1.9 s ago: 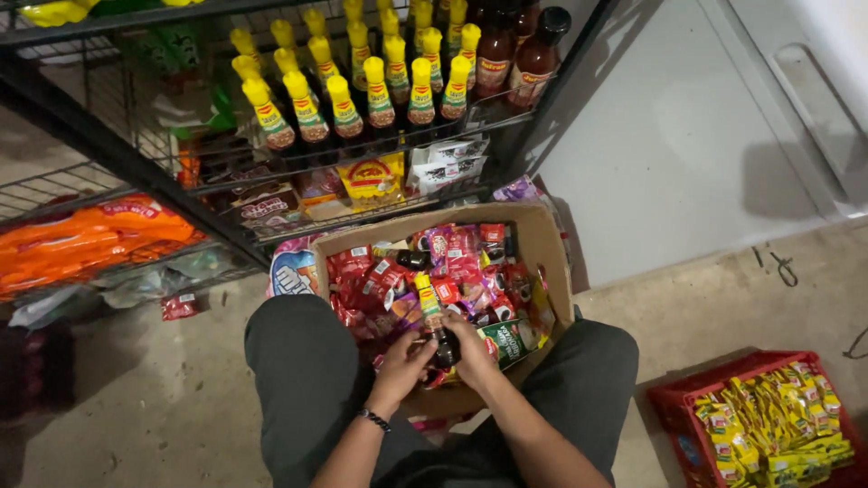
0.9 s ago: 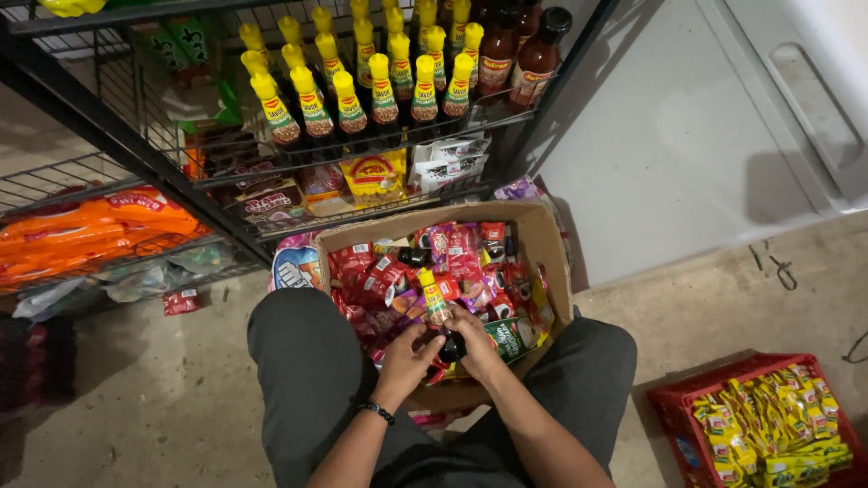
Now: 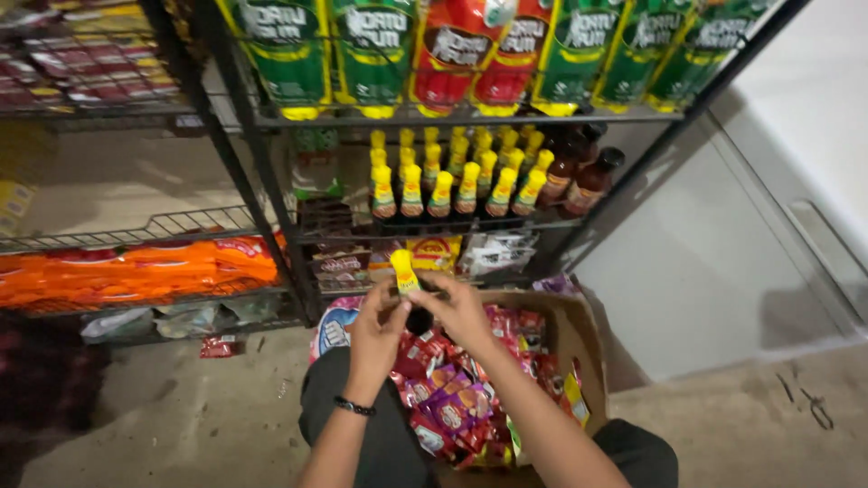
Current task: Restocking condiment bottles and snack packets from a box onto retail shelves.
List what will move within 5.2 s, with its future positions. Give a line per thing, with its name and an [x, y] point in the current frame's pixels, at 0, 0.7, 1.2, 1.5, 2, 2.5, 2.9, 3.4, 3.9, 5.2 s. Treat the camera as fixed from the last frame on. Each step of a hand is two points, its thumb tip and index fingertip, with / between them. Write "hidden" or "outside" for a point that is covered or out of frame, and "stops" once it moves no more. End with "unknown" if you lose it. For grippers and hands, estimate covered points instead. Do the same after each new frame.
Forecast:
yellow-capped Maggi Savor bottle: [410, 289] [345, 175] [349, 182] [354, 190] [356, 194] [369, 189] stops
left hand: [406, 305]/[389, 281] [342, 186]/[334, 150] [350, 191]/[340, 164] [351, 198]/[343, 169] [346, 204]/[343, 182] [426, 278]/[414, 254] [490, 432]/[485, 423] [479, 433]/[472, 415] [465, 390]/[457, 380] [439, 333]/[446, 334]
right hand: [415, 295]/[420, 274] [349, 170]/[352, 140] [352, 174]/[358, 154] [356, 181]/[365, 162] [373, 195]/[375, 165] [493, 368]/[485, 355] [488, 484]/[490, 454] [496, 453]/[493, 445] [482, 398]/[482, 391] [461, 330]/[466, 322]

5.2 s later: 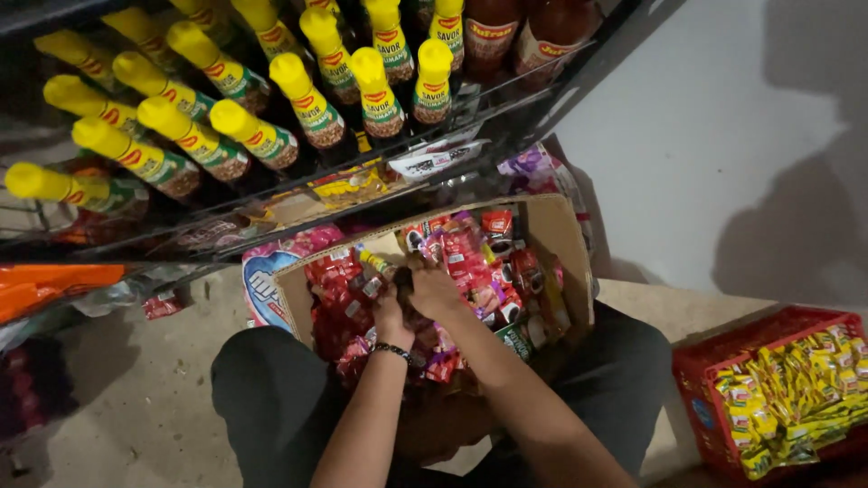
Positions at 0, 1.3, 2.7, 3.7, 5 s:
yellow-capped Maggi Savor bottle: [388, 271] [450, 354] [447, 353] [220, 295] [112, 144]
left hand: [391, 284]/[401, 281] [447, 382]/[438, 357] [442, 379]/[434, 358] [243, 325]/[222, 289] [150, 157]/[111, 122]
right hand: [407, 287]/[415, 272] [459, 373]/[458, 347] [459, 367]/[458, 345] [233, 308]/[239, 255] [84, 139]/[82, 92]

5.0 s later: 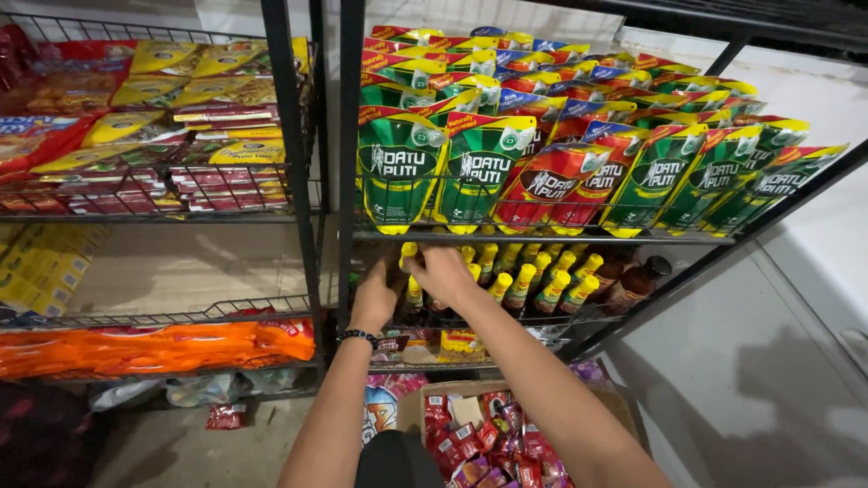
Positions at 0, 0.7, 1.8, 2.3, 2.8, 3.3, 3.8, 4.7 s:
yellow-capped Maggi Savor bottle: [403, 266] [407, 275] [406, 270] [421, 253] stops
purple gravy mix packet: outside outside outside outside outside outside outside [485, 477]
left hand: [402, 277]/[387, 253] [403, 288]/[405, 277] [409, 273]/[399, 268] [389, 278]/[386, 265] outside/[515, 461] outside outside outside
right hand: [406, 261]/[412, 239] [410, 271]/[416, 255] [483, 359]/[477, 348] [502, 472]/[498, 460] outside outside outside outside/[550, 481]

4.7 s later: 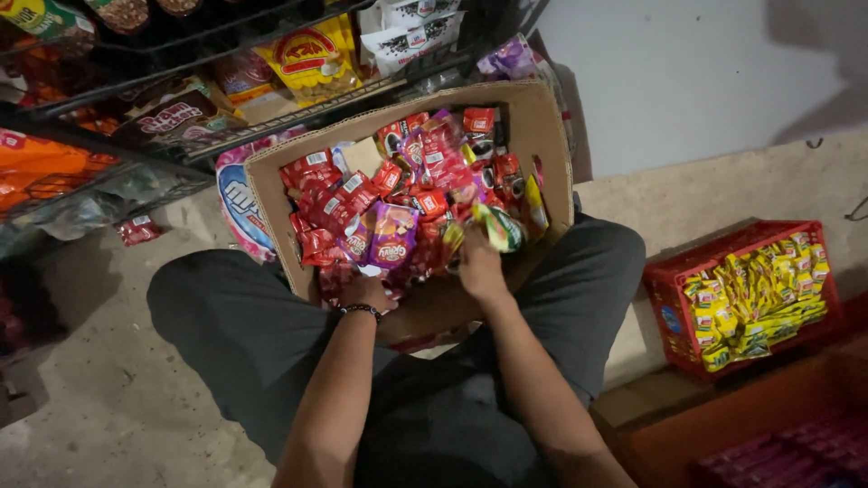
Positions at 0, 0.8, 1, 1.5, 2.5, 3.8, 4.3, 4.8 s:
purple gravy mix packet: [392, 237] [402, 232] [401, 235] [407, 239] [386, 224] [388, 221] [403, 231] [431, 253]
strip of purple gravy mix packets: [358, 241] hidden hidden hidden [403, 220] [390, 183] [397, 182] [384, 196]
left hand: [394, 305]/[376, 292] [393, 254]/[370, 236] [395, 256]/[369, 237] [396, 258]/[386, 254] [359, 234]/[348, 228] [384, 236]/[380, 234] [387, 217]/[385, 214] [412, 239]/[400, 228]
right hand: [469, 252]/[458, 224] [439, 285]/[440, 276] [442, 277]/[446, 266] [443, 276]/[448, 266] [450, 279]/[454, 269] [447, 280]/[453, 264] [447, 260]/[451, 238] [442, 260]/[436, 255]

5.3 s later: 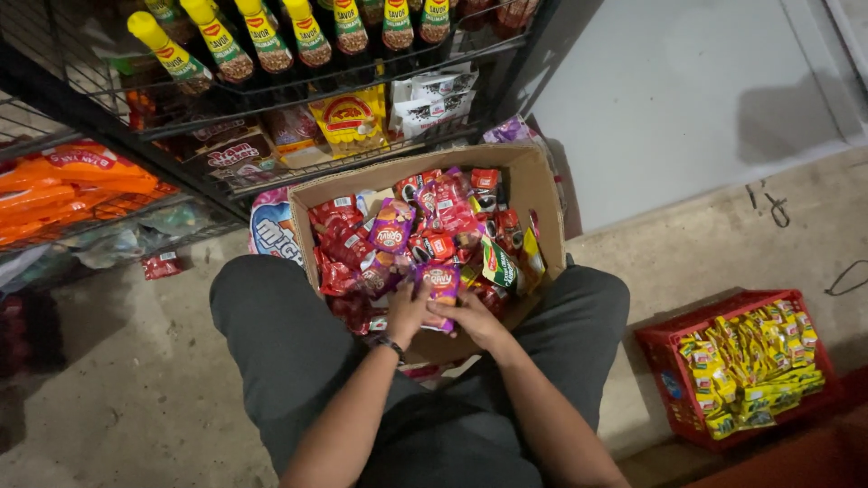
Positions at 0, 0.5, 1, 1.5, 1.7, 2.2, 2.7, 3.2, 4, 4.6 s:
purple gravy mix packet: [437, 294] [439, 300] [430, 299] [436, 289] [437, 289] [430, 296] [428, 290] [429, 293] [417, 278] [433, 299]
left hand: [431, 283]/[429, 284] [442, 292]/[431, 283] [417, 288]/[426, 290] [433, 295]/[427, 280] [435, 291]/[429, 283] [431, 296]/[424, 288] [431, 299]/[425, 278] [428, 293]/[427, 286] [406, 282]/[403, 279] [429, 283]/[431, 280]
right hand: [433, 305]/[435, 299] [454, 280]/[445, 284] [427, 314]/[426, 293] [445, 297]/[440, 285] [454, 288]/[450, 285] [441, 301]/[447, 291] [441, 298]/[442, 292] [443, 300]/[443, 290] [439, 298]/[439, 281] [449, 286]/[443, 291]

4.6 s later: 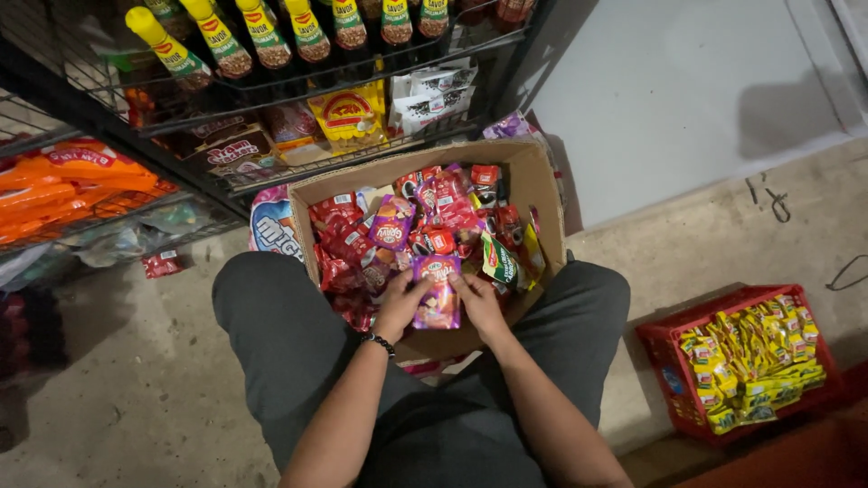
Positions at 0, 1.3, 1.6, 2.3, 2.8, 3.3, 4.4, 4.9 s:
purple gravy mix packet: [435, 291] [436, 307] [428, 302] [430, 296] [425, 291] [382, 266] [42, 75] [19, 56]
left hand: [431, 276]/[434, 274] [431, 275]/[427, 274] [407, 271]/[415, 273] [414, 280]/[412, 278] [408, 272]/[405, 267] [358, 262]/[356, 255] outside outside
right hand: [452, 279]/[446, 284] [451, 279]/[447, 287] [444, 288]/[444, 289] [444, 290]/[442, 294] [440, 288]/[436, 285] [402, 269]/[402, 266] [85, 68]/[82, 44] [73, 46]/[61, 21]

